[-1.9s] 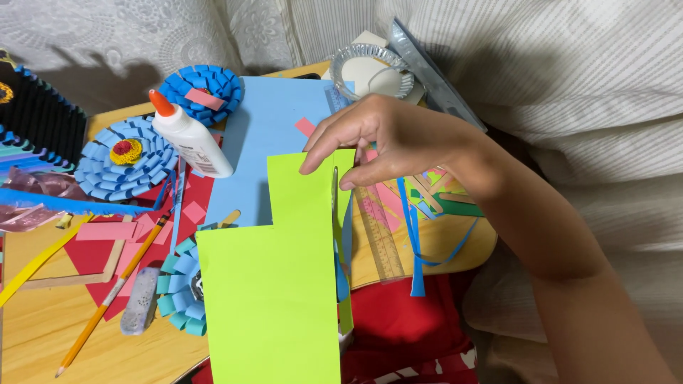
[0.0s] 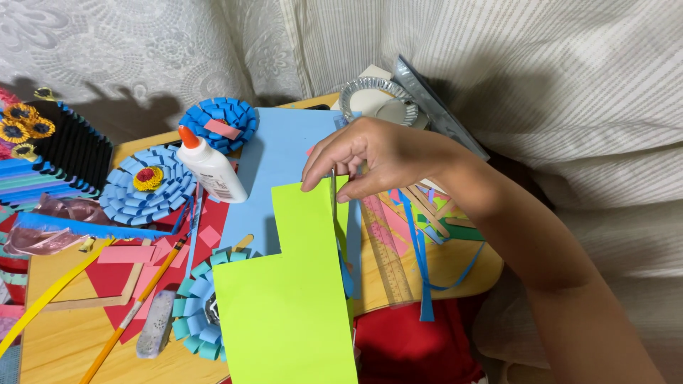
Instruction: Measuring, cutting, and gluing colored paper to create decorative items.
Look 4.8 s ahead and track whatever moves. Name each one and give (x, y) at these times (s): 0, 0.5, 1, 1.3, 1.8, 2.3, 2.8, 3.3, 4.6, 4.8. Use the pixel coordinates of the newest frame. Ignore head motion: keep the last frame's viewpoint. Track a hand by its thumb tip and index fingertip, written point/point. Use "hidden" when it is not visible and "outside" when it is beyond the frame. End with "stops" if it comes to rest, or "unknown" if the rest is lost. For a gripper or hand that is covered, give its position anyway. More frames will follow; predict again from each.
lime green notched paper sheet: (290, 299) (260, 229) (295, 177) (308, 172) (286, 159) stops
narrow lime green paper strip: (343, 227) (339, 215) (347, 156) (344, 168) (334, 161) (320, 180) (312, 192) stops
blue-handled scissors: hidden (329, 243) (311, 232) (288, 176) (292, 185) (288, 191) (289, 185) stops
yellow pencil: (136, 309) (136, 309) (136, 309) (136, 309) (136, 309) (136, 309) (139, 301) (143, 264) (298, 232) (301, 229)
clear plastic ruler: (377, 226) (377, 226) (377, 226) (377, 226) (377, 226) (377, 226) (377, 226) (377, 226) (354, 246) (338, 230)
right hand: (340, 199)/(302, 188) (341, 149)/(312, 131) (366, 107)/(339, 86) (359, 112)/(335, 103) (322, 94)/(306, 68) (320, 112)/(304, 108) (329, 141)/(319, 124) (397, 204)/(364, 210) (376, 286)/(359, 278) (359, 265)/(343, 255)

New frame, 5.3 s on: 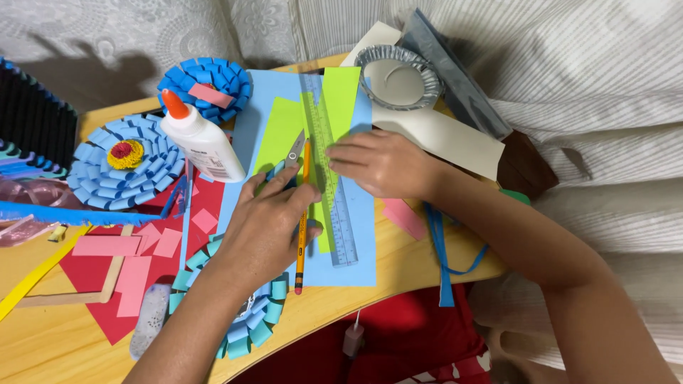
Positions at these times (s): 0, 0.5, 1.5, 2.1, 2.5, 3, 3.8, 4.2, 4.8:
left hand: (315, 229)/(317, 201) (315, 230)/(318, 202) (322, 245)/(315, 207) stops
right hand: (341, 172)/(329, 164) (338, 202)/(322, 146) (348, 229)/(326, 154) stops

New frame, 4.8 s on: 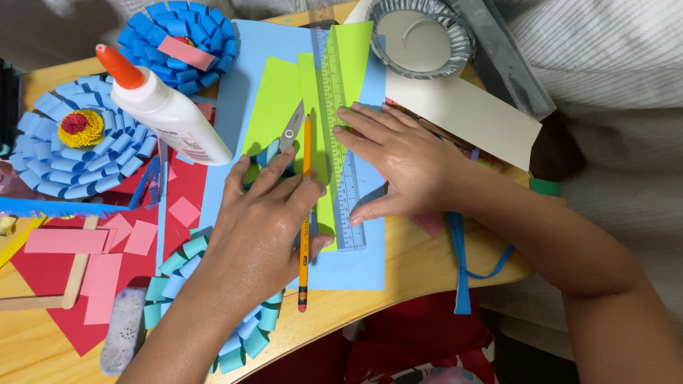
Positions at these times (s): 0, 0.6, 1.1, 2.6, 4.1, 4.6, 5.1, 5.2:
yellow pencil: (305, 213) (304, 214) (305, 216) (210, 193) (216, 196) (164, 212) (367, 214) (426, 270)
clear plastic ruler: (335, 123) (334, 123) (335, 124) (334, 125) (334, 125) (338, 135) (348, 132) (348, 132)
left hand: (324, 241)/(312, 199) (325, 242)/(314, 200) (325, 241)/(313, 200) (308, 178)/(288, 202) (313, 182)/(289, 203) (280, 172)/(271, 207) (364, 170)/(333, 136) (343, 183)/(331, 133)
right hand: (354, 226)/(335, 132) (354, 227)/(335, 133) (355, 228)/(336, 133) (353, 228)/(334, 134) (353, 230)/(335, 134) (361, 230)/(339, 137) (369, 151)/(341, 111) (370, 155)/(340, 125)

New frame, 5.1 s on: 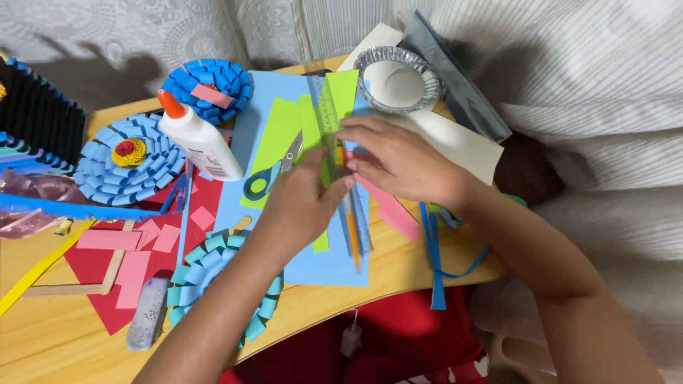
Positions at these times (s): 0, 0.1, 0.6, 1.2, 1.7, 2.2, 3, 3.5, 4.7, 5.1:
narrow lime green paper strip: (322, 171) (320, 174) (311, 199) (301, 206) (305, 197) (315, 193) (314, 197) (317, 199) (304, 206) (302, 206)
yellow pencil: (348, 208) (394, 252) stops
left hand: (349, 178)/(326, 154) (333, 190)/(324, 152) (319, 210)/(316, 184) (317, 217)/(302, 200) (305, 202)/(294, 186) (313, 203)/(302, 191) (311, 203)/(305, 187) (311, 204)/(309, 196) (294, 192)/(290, 188) (290, 190)/(283, 189)
right hand: (353, 164)/(331, 134) (355, 168)/(331, 145) (340, 175)/(319, 149) (309, 207)/(298, 179) (316, 198)/(314, 183) (318, 207)/(311, 173) (324, 201)/(321, 186) (322, 200)/(323, 191) (316, 217)/(328, 199) (316, 220)/(326, 206)

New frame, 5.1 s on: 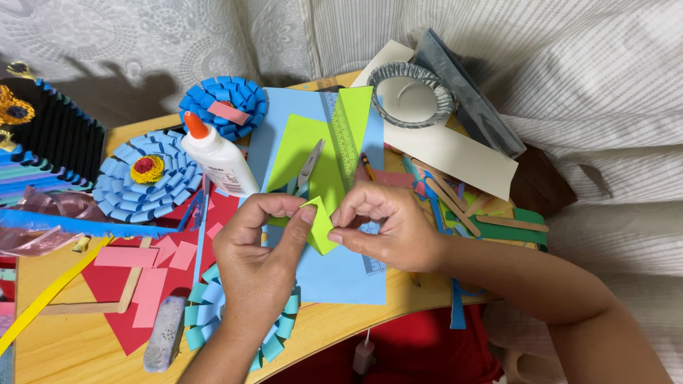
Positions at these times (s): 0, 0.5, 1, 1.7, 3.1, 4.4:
narrow lime green paper strip: (319, 224) (319, 233) (317, 246) (335, 228) (343, 224) (345, 233)
left hand: (309, 209)/(302, 208) (310, 210)/(307, 212) (299, 208)/(297, 213) (293, 219)/(314, 194) (328, 237)/(334, 244) (334, 236)/(336, 232)
right hand: (333, 238)/(343, 224) (330, 246)/(339, 235) (335, 263)/(326, 250) (344, 239)/(339, 218) (347, 226)/(350, 202) (354, 205)/(366, 186)

